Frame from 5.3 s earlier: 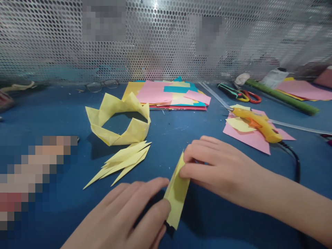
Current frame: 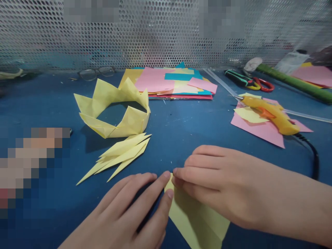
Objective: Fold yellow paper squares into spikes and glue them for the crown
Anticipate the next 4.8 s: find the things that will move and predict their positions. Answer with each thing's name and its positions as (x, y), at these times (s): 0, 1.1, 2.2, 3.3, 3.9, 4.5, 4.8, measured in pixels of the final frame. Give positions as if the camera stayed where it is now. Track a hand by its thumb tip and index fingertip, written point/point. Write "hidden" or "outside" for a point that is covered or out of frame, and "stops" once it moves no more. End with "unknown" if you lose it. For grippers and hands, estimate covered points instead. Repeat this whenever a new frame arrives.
yellow paper square: (196, 214) (187, 188) (184, 171) (182, 170) (180, 169) (183, 167) (183, 167)
left hand: (154, 212)/(173, 192) (154, 213)/(172, 192) (158, 221)/(174, 201) (163, 218)/(171, 197) (155, 214)/(171, 197) (163, 218)/(173, 199) (156, 216)/(173, 201)
right hand: (187, 186)/(193, 198) (184, 191)/(191, 199) (188, 195)/(187, 200) (187, 192)/(189, 201) (182, 189)/(187, 197) (181, 184)/(196, 187) (184, 177)/(200, 181)

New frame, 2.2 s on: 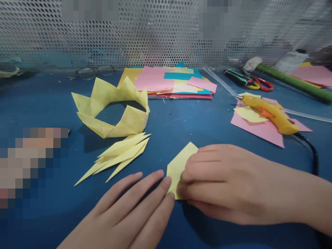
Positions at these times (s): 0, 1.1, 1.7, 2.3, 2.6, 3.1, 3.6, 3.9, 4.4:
left hand: (157, 222)/(174, 202) (162, 219)/(171, 197) (154, 215)/(171, 197) (163, 219)/(173, 199) (156, 216)/(173, 202) (154, 221)/(171, 202) (156, 216)/(171, 200) (155, 220)/(173, 201) (155, 220)/(177, 199)
right hand: (188, 195)/(187, 201) (187, 192)/(189, 201) (182, 189)/(187, 197) (181, 184)/(196, 187) (184, 177)/(200, 181) (191, 174)/(203, 181) (197, 173)/(194, 173) (187, 180)/(170, 175) (180, 186)/(189, 192)

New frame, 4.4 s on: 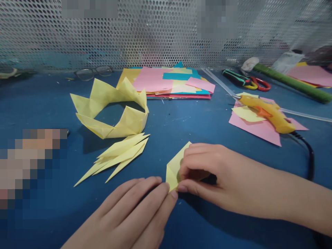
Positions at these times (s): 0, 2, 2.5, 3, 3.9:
yellow paper square: (180, 166) (167, 180) (168, 179) (201, 193) (201, 191)
right hand: (179, 185)/(187, 191) (178, 179)/(183, 193) (178, 180)/(181, 190) (182, 178)/(177, 180) (195, 180)/(199, 186)

